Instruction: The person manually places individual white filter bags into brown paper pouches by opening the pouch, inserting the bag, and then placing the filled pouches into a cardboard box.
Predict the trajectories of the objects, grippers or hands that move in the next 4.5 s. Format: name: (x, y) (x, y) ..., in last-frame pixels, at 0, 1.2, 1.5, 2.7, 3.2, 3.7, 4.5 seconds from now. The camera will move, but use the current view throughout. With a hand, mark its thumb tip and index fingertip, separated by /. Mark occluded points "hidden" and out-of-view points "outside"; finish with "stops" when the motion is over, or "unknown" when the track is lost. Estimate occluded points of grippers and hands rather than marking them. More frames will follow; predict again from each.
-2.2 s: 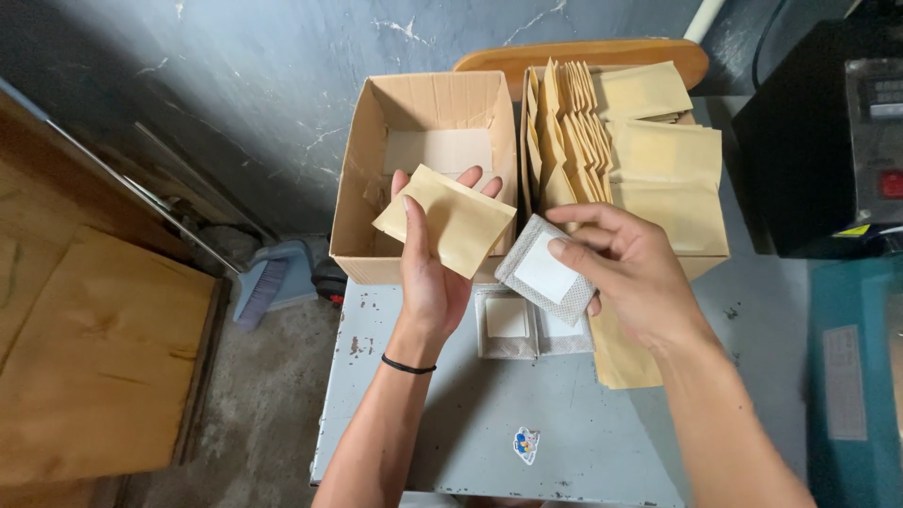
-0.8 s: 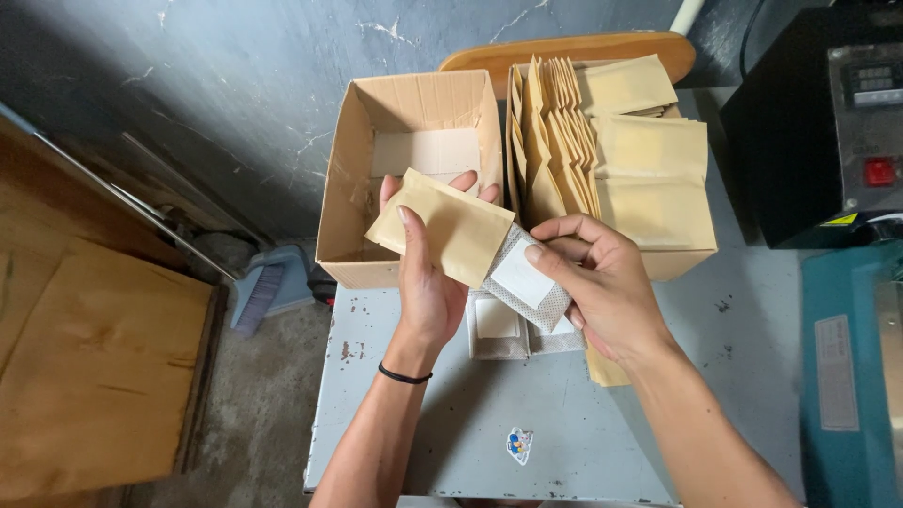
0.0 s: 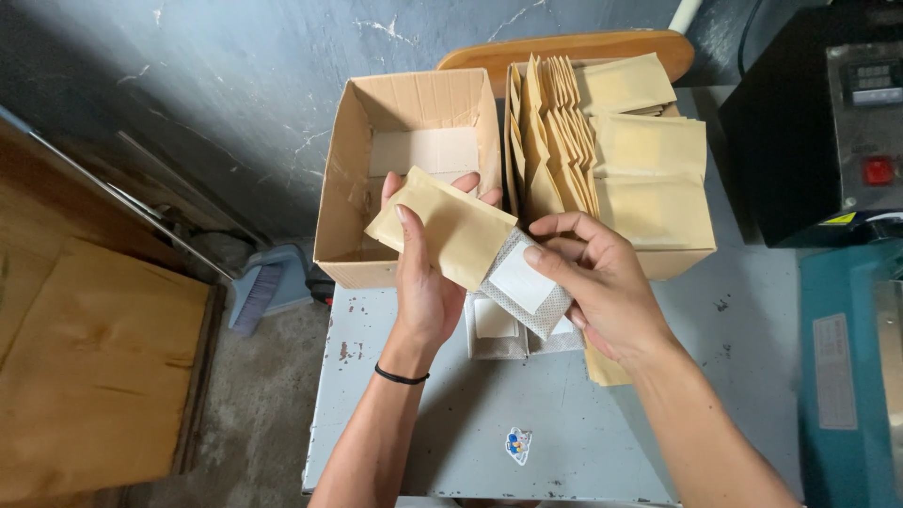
brown paper pouch: (443, 227) (459, 233) (462, 235) (436, 236) (441, 237) stops
white filter bag: (525, 281) (527, 295) (528, 296) (488, 280) (475, 284) (467, 286) (466, 285)
left hand: (395, 210)/(391, 175) (410, 213)/(412, 169) (413, 214)/(416, 168) (391, 203)/(389, 182) (399, 207)/(404, 180) (405, 210)/(415, 181) (414, 206)/(425, 180)
right hand: (529, 251)/(533, 236) (517, 272)/(523, 239) (521, 276)/(525, 234) (515, 279)/(501, 287) (498, 282)/(485, 281) (486, 278)/(479, 276) (491, 271)/(475, 267)

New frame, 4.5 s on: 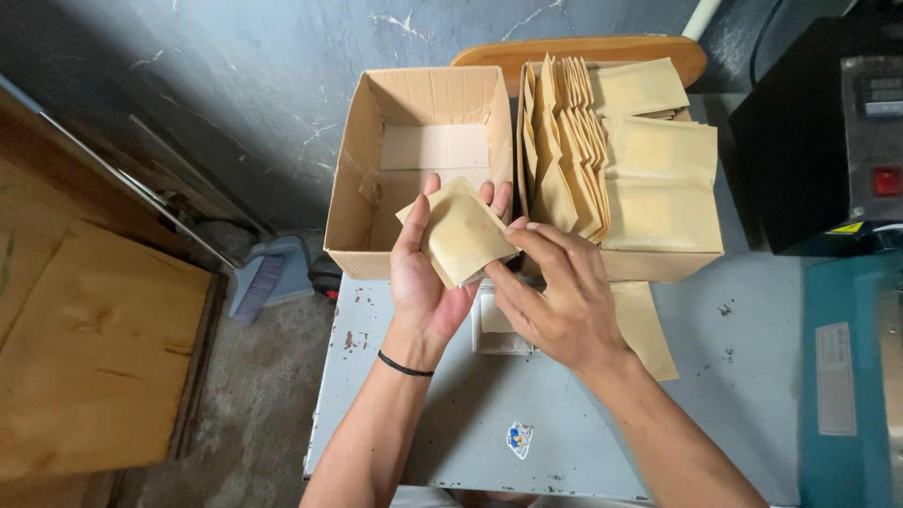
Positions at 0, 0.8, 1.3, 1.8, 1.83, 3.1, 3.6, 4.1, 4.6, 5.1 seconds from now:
brown paper pouch: (459, 231) (493, 232) (538, 185) (535, 186) (535, 186) (548, 211) (566, 222) (567, 185) (562, 205) hidden
left hand: (426, 198)/(437, 173) (494, 209)/(505, 191) (539, 242)/(536, 246) (539, 239)/(536, 248) (539, 240)/(536, 248) (537, 237)/(522, 212) (520, 237)/(509, 225) (526, 247)/(535, 215) (527, 254)/(538, 223) (603, 324)/(610, 317)
right hand: (501, 264)/(487, 259) (517, 272)/(525, 288) (555, 232)/(561, 268) (553, 232)/(557, 267) (553, 231)/(557, 267) (564, 237)/(588, 231) (610, 215)/(620, 235) (588, 180)/(592, 196) (569, 194)/(596, 205) (647, 330)/(674, 309)

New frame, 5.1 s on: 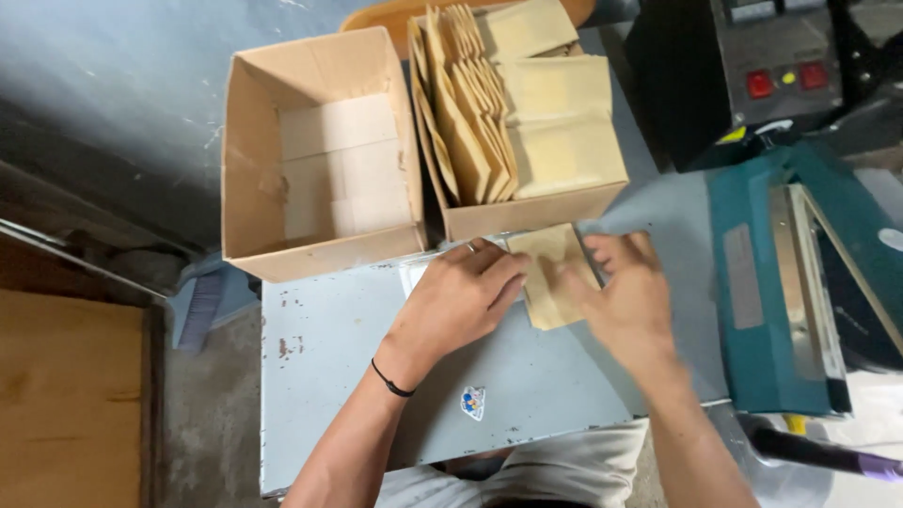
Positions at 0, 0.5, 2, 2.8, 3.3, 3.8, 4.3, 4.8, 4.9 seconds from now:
brown paper pouch: (553, 275) (577, 271) (354, 137) (385, 149) (381, 145) (406, 172) (325, 218) (330, 230) (337, 234)
left hand: (520, 274)/(525, 266) (530, 305)/(529, 292) (428, 210)/(418, 177) (434, 210)/(437, 193) (440, 217)/(442, 211) (380, 196)/(320, 162) (295, 184)/(300, 141) (299, 182)/(340, 158) (326, 180)/(352, 163)
right hand: (567, 270)/(589, 244) (551, 302)/(599, 255) (436, 195)/(421, 192) (450, 202)/(439, 190) (450, 213)/(458, 188) (493, 187)/(504, 171) (430, 242)/(409, 221) (421, 246)/(402, 238) (420, 239)/(412, 242)

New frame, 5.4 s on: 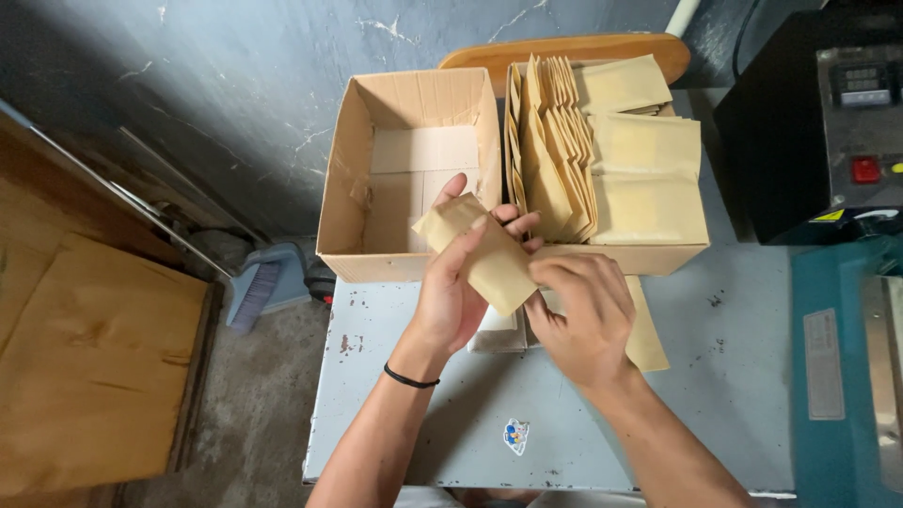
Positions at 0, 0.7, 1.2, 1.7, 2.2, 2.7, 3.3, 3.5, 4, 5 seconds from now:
brown paper pouch: (477, 254) (469, 243) (459, 238) (452, 236) (448, 231) (446, 229) (430, 222) (425, 221) (402, 212) (437, 217)
white filter bag: (498, 325) (498, 325) (498, 325) (498, 325) (498, 325) (498, 325) (501, 315) (503, 311) (511, 283) (514, 248)
left hand: (481, 216)/(464, 180) (454, 211)/(449, 185) (417, 195)/(476, 185) (438, 199)/(480, 191) (437, 203)/(423, 176) (435, 202)/(415, 174) (417, 196)/(393, 169) (410, 194)/(389, 167) (374, 186)/(361, 160) (400, 178)/(453, 153)
right hand: (545, 266)/(528, 270) (499, 286)/(491, 280) (470, 302)/(472, 281) (506, 295)/(471, 282) (542, 306)/(547, 289) (469, 333)/(524, 296) (487, 331)/(516, 305) (505, 326)/(518, 299) (528, 291)/(511, 274) (507, 261)/(488, 267)

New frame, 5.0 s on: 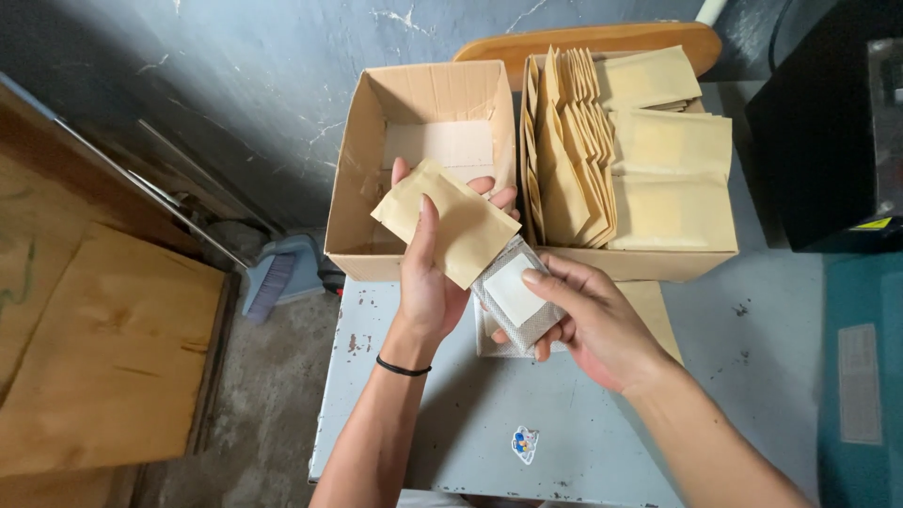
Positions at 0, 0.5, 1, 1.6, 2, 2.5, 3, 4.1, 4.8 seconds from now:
brown paper pouch: (446, 223) (452, 222) (461, 225) (476, 232) (474, 230) (478, 231) (480, 233) (465, 225) (437, 227)
white filter bag: (521, 292) (537, 297) (546, 302) (552, 312) (547, 309) (547, 311) (543, 315) (510, 301) (427, 314)
left hand: (407, 183)/(465, 155) (416, 183)/(469, 154) (435, 193)/(475, 151) (451, 205)/(461, 151) (453, 202)/(471, 151) (463, 202)/(495, 153) (463, 208)/(508, 163) (467, 221)/(514, 191) (402, 201)/(398, 171)
right hand: (520, 272)/(499, 276) (520, 272)/(503, 284) (524, 276)/(509, 293) (530, 264)/(522, 294) (528, 279)/(528, 294) (520, 298)/(526, 294) (522, 306)/(524, 289) (529, 266)/(524, 279) (514, 289)/(500, 291)

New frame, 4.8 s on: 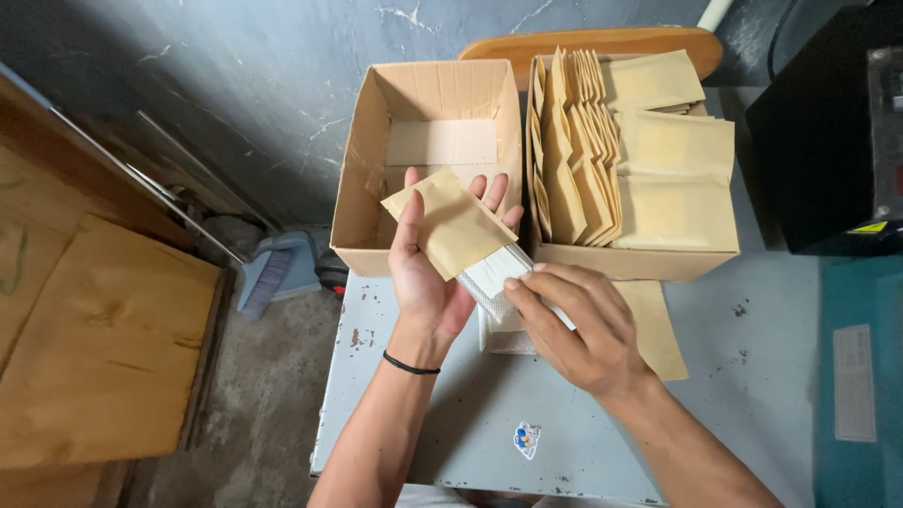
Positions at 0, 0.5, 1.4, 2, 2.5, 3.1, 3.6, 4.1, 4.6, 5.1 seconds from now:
brown paper pouch: (449, 223) (460, 228) (468, 229) (471, 222) (563, 201) (552, 201) (553, 204) (548, 211) (549, 219) (583, 260)
left hand: (416, 195)/(410, 167) (432, 199)/(427, 169) (444, 204)/(443, 170) (458, 199)/(476, 164) (561, 249)/(557, 251) (555, 260)/(539, 270) (558, 257)/(550, 269) (562, 258)/(559, 267) (570, 262)/(563, 259) (559, 286)/(547, 265)
right hand: (527, 283)/(513, 285) (509, 282)/(500, 279) (515, 269)/(501, 263) (550, 273)/(525, 270) (568, 254)/(565, 275) (572, 248)/(572, 284) (579, 248)/(582, 279) (577, 244)/(582, 279) (577, 251)/(586, 280) (603, 244)/(617, 267)

